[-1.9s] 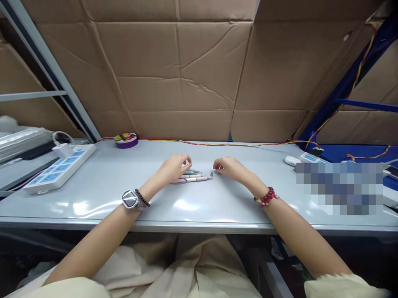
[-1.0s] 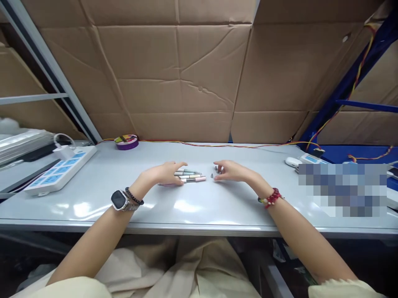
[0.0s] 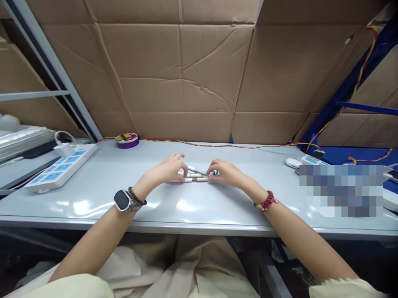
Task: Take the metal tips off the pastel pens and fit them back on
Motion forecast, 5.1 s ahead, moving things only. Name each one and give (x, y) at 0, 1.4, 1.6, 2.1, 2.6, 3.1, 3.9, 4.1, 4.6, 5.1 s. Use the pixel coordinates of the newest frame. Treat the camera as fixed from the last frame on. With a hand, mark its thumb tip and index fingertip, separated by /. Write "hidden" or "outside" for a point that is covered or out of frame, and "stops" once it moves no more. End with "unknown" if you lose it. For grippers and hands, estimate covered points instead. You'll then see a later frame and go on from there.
pink pen: (188, 180) (186, 154) (188, 156) (193, 158) (195, 159) (196, 162) (196, 165) (197, 166) (190, 153) (166, 155)
metal pen tip: hidden (212, 169) (215, 152) (212, 152) (210, 155) (211, 161) (210, 164) (205, 165) (193, 169) (179, 173)
left hand: (185, 179)/(185, 180) (192, 153)/(189, 160) (194, 156)/(188, 163) (197, 159)/(189, 167) (198, 161)/(191, 168) (198, 165)/(191, 170) (199, 167)/(192, 171) (199, 167)/(192, 171) (188, 147)/(184, 149) (154, 133)/(160, 148)
right hand: (208, 178)/(208, 177) (215, 169)/(211, 170) (217, 154)/(213, 151) (215, 152)/(213, 152) (211, 157)/(209, 154) (208, 163)/(209, 164) (209, 166)/(210, 169) (209, 163)/(216, 174) (208, 159)/(209, 173) (213, 155)/(210, 167)

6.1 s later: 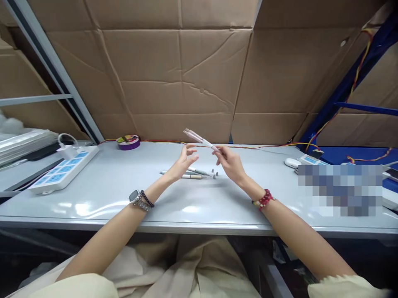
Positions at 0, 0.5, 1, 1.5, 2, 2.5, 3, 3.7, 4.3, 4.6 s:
pink pen: (202, 141) (218, 163) (209, 159) stops
cream pen: (188, 176) (191, 177) (195, 178) (193, 173) (193, 169) (195, 166) (197, 166) (201, 166) (195, 165) (197, 170)
metal pen tip: (214, 176) (214, 176) (214, 176) (214, 166) (214, 153) (210, 158) (210, 160) (208, 159) (206, 159) hidden
left hand: (195, 154)/(198, 150) (202, 178)/(196, 174) (199, 181)/(194, 178) (200, 174)/(196, 175) (201, 163)/(199, 169) (201, 163)/(199, 169) (201, 163)/(199, 170) (203, 167)/(199, 169) (198, 161)/(194, 171) (201, 168)/(194, 177)
right hand: (215, 154)/(212, 151) (224, 167)/(227, 167) (216, 176)/(212, 175) (215, 173)/(213, 176) (216, 154)/(215, 154) (211, 159)/(209, 158) (211, 161)/(210, 163) (211, 158)/(216, 177) (211, 161)/(207, 157) (208, 165)/(209, 170)

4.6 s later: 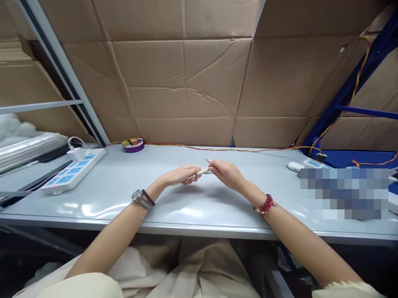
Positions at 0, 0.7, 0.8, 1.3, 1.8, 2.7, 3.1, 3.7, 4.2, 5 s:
cream pen: (199, 173) (203, 168) (202, 168) (195, 167) (189, 162) (183, 165) (175, 162) (185, 167) (221, 155) (214, 162)
metal pen tip: hidden hidden hidden hidden hidden (200, 177) (191, 175) hidden hidden hidden
left hand: (203, 170)/(196, 180) (203, 169)/(199, 171) (203, 169)/(198, 171) (199, 165)/(196, 174) (196, 158)/(189, 144) (162, 140)/(175, 158) (156, 144)/(163, 158) (172, 147)/(177, 163) (180, 143)/(174, 156) (200, 157)/(190, 164)
right hand: (210, 168)/(211, 173) (210, 162)/(218, 175) (209, 162)/(218, 175) (207, 172)/(218, 177) (202, 168)/(210, 181) (202, 169)/(200, 182) (209, 162)/(207, 173) (197, 180)/(195, 185) (231, 159)/(232, 161) (218, 165)/(222, 172)

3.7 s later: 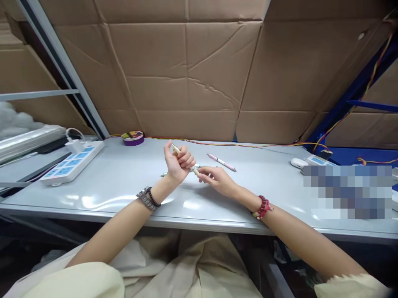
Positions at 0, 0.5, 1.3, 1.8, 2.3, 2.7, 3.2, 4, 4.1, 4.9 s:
cream pen: (187, 161) (223, 150) (214, 155) stops
blue pen: (186, 171) (186, 171) (186, 171) (192, 170) (193, 177) (198, 174) (203, 170) stops
metal pen tip: (220, 172) (220, 172) (220, 172) (220, 171) (219, 164) (218, 158) hidden hidden hidden (215, 166)
left hand: (172, 140)/(177, 157) (181, 136)/(174, 149) (201, 151)/(191, 158) (197, 172)/(188, 172) (206, 166)/(201, 171) (209, 171)/(205, 173) (208, 172)/(203, 174) (208, 174)/(205, 172) (208, 173)/(207, 171) (208, 172)/(202, 172)
right hand: (198, 175)/(196, 180) (233, 155)/(234, 156) (219, 160)/(224, 167) (221, 169)/(227, 176) (219, 155)/(227, 163) (219, 154)/(229, 162) (213, 160)/(220, 171) (211, 162)/(217, 179) (211, 166)/(209, 170) (223, 148)/(215, 152)

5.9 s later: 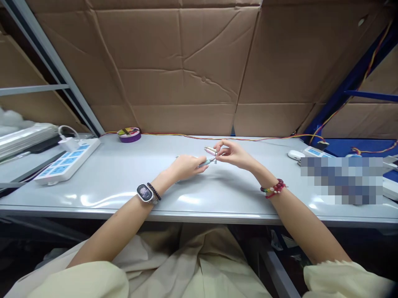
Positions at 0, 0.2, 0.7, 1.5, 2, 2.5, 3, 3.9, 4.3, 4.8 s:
blue pen: (203, 165) (203, 165) (205, 165) (202, 166) (204, 165) (206, 165) (203, 165) (203, 166) (202, 170) (204, 146)
left hand: (207, 167)/(200, 167) (207, 166)/(200, 167) (207, 168)/(201, 168) (207, 166)/(202, 167) (207, 167)/(201, 168) (206, 167)/(201, 168) (207, 167)/(201, 167) (207, 168)/(201, 170) (208, 159)/(203, 166) (195, 142)/(192, 142)
right hand: (217, 159)/(219, 153) (217, 159)/(220, 153) (216, 159)/(219, 158) (219, 154)/(226, 156) (217, 156)/(223, 159) (216, 157)/(224, 157) (215, 157)/(225, 156) (217, 153)/(223, 155) (214, 148)/(222, 159) (220, 141)/(231, 152)

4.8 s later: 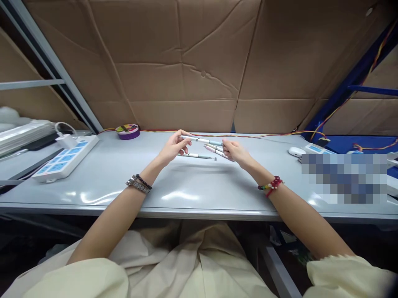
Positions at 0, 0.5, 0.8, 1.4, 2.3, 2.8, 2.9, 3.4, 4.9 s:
blue pen: (202, 141) (194, 143) (177, 151) (177, 150) (223, 145) (230, 142) stops
green pen: (195, 156) (195, 156) (195, 156) (195, 156) (195, 156) (196, 154) (196, 156) (195, 150) (204, 151)
metal pen tip: (216, 159) (216, 159) (216, 159) (216, 159) (216, 159) (216, 159) (217, 155) (224, 140) (220, 143)
left hand: (194, 138)/(191, 139) (180, 125)/(188, 131) (158, 126)/(160, 142) (159, 131)/(160, 145) (192, 156)/(190, 142) (190, 156)/(191, 155) (190, 157)/(190, 158) (194, 152)/(192, 154) (203, 149)/(202, 160)
right hand: (219, 137)/(230, 149) (205, 152)/(213, 164) (209, 148)/(206, 156) (202, 158)/(201, 162) (229, 153)/(230, 152) (226, 149)/(226, 145) (215, 155)/(215, 152) (223, 142)/(221, 141) (221, 144)/(218, 144)

